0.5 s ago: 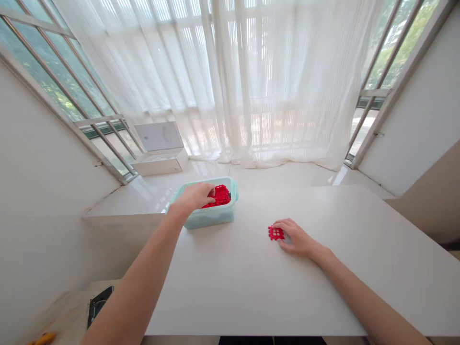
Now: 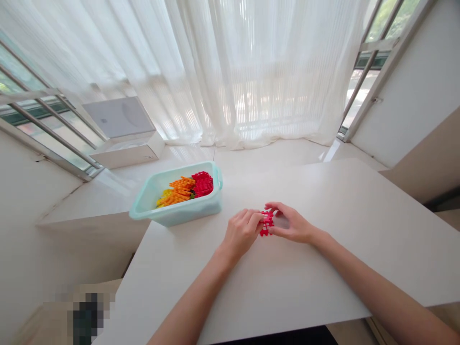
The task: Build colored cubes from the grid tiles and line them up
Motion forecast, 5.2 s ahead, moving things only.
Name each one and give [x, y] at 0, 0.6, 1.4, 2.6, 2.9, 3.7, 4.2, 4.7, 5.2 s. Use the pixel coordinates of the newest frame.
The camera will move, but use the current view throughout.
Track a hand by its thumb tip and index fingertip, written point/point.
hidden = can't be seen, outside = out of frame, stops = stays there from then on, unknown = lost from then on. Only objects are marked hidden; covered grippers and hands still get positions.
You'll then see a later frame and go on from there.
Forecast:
red grid tile: [266, 218] [271, 218] [286, 207] [290, 226] [288, 225] [273, 223] [269, 223] stops
left hand: [264, 220]/[264, 222] [272, 235]/[267, 214] [267, 241]/[265, 218] [260, 236]/[265, 220] [263, 235]/[263, 212] [268, 235]/[265, 218] [267, 235]/[266, 225] stops
right hand: [270, 229]/[266, 208] [280, 227]/[269, 213] [288, 215]/[288, 206] [297, 231]/[288, 210] [294, 231]/[285, 221] [280, 230]/[275, 218] [275, 232]/[269, 219] [280, 231]/[270, 221] [276, 231]/[269, 222]

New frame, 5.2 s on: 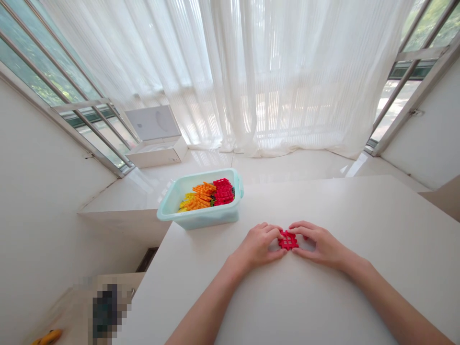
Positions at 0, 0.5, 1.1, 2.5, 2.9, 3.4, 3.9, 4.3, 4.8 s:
red grid tile: hidden hidden [220, 184] [300, 233] [296, 232] [294, 228] [288, 236] stops
left hand: [285, 249]/[284, 242] [287, 251]/[287, 232] [217, 178]/[220, 176] [292, 243]/[301, 243] [305, 252]/[295, 227] [293, 243]/[293, 221] [282, 247]/[291, 235] [283, 248]/[289, 242] [286, 247]/[287, 241]
right hand: [296, 248]/[288, 237] [295, 250]/[287, 230] [294, 240]/[290, 230] [305, 226]/[307, 242] [302, 226]/[300, 242] [301, 226]/[292, 230] [297, 244]/[288, 230] [298, 245]/[287, 233] [294, 247]/[285, 233]

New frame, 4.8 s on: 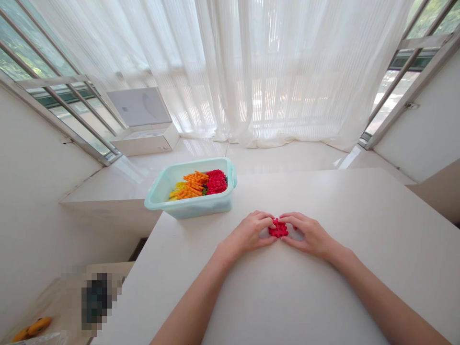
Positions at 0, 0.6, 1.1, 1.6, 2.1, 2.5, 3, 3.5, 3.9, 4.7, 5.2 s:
red grid tile: hidden hidden [216, 180] [215, 177] [273, 193] [287, 222] [281, 222] [278, 226] stops
left hand: [277, 237]/[278, 232] [275, 239]/[277, 225] [256, 206]/[260, 199] [209, 173]/[210, 174] [265, 199]/[263, 196] [282, 234]/[287, 228] [279, 235]/[281, 224] [277, 239]/[279, 230] stops
right hand: [285, 237]/[277, 224] [286, 237]/[279, 220] [284, 237]/[278, 217] [283, 231]/[280, 214] [296, 214]/[289, 213] [291, 215]/[291, 228] [290, 229]/[284, 213] [285, 235]/[278, 223] [287, 236]/[280, 224] [287, 235]/[278, 225] [287, 237]/[280, 228]

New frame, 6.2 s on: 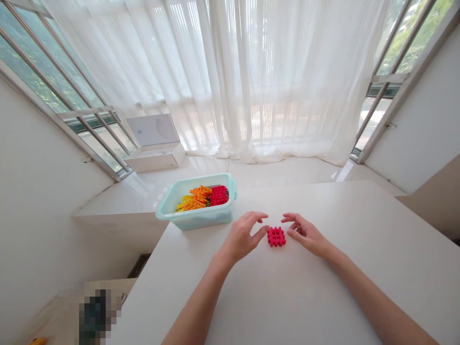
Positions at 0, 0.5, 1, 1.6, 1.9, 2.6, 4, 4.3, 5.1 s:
red grid tile: [219, 193] [220, 192] [251, 199] [281, 225] [277, 229] [277, 234] stops
left hand: [267, 228]/[268, 218] [217, 189]/[222, 188] [245, 202]/[249, 200] [286, 248]/[283, 227] [278, 243]/[277, 225] [278, 247]/[279, 235] [277, 248]/[280, 233] [276, 248]/[279, 236] [279, 253]/[278, 226]
right hand: [287, 230]/[283, 218] [286, 229]/[282, 222] [290, 221]/[285, 220] [287, 230]/[281, 227] [286, 238]/[281, 221] [285, 244]/[278, 230] [285, 244]/[280, 231] [286, 245]/[281, 232] [284, 249]/[279, 229]

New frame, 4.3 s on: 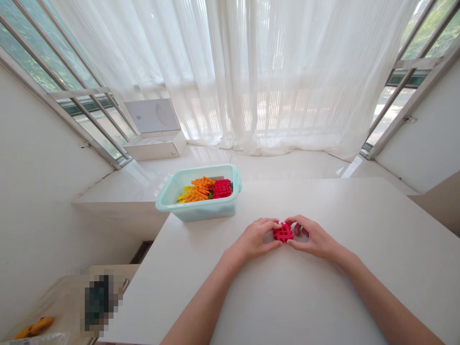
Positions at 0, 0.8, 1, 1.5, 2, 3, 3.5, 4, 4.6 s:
red grid tile: hidden [222, 187] [222, 187] [222, 183] [257, 189] [285, 225] [283, 229] stops
left hand: [281, 244]/[284, 232] [284, 249]/[283, 221] [260, 214]/[262, 205] [220, 182]/[226, 181] [247, 192]/[249, 189] [283, 237]/[282, 227] [282, 243]/[283, 230] [281, 242]/[283, 234] [280, 242]/[282, 235]
right hand: [292, 241]/[286, 228] [289, 245]/[284, 224] [294, 225]/[288, 215] [294, 219]/[288, 219] [299, 215]/[291, 218] [293, 233]/[289, 221] [291, 239]/[285, 227] stops

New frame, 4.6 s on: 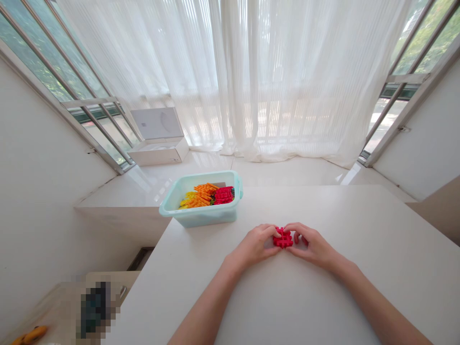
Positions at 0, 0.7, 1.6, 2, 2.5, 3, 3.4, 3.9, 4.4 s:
red grid tile: [224, 194] [224, 194] [224, 190] [227, 178] [288, 229] [287, 233] stops
left hand: [281, 248]/[283, 241] [283, 252]/[282, 226] [222, 191]/[227, 189] [225, 181]/[226, 175] [277, 234]/[281, 234] [282, 244]/[285, 235] [284, 248]/[287, 231] [283, 247]/[285, 239] [285, 248]/[284, 240]
right hand: [291, 248]/[284, 236] [290, 251]/[285, 226] [296, 224]/[289, 221] [298, 222]/[292, 220] [294, 241]/[286, 222] [293, 243]/[286, 225] [291, 245]/[284, 228] [288, 245]/[283, 230] [290, 246]/[284, 232]

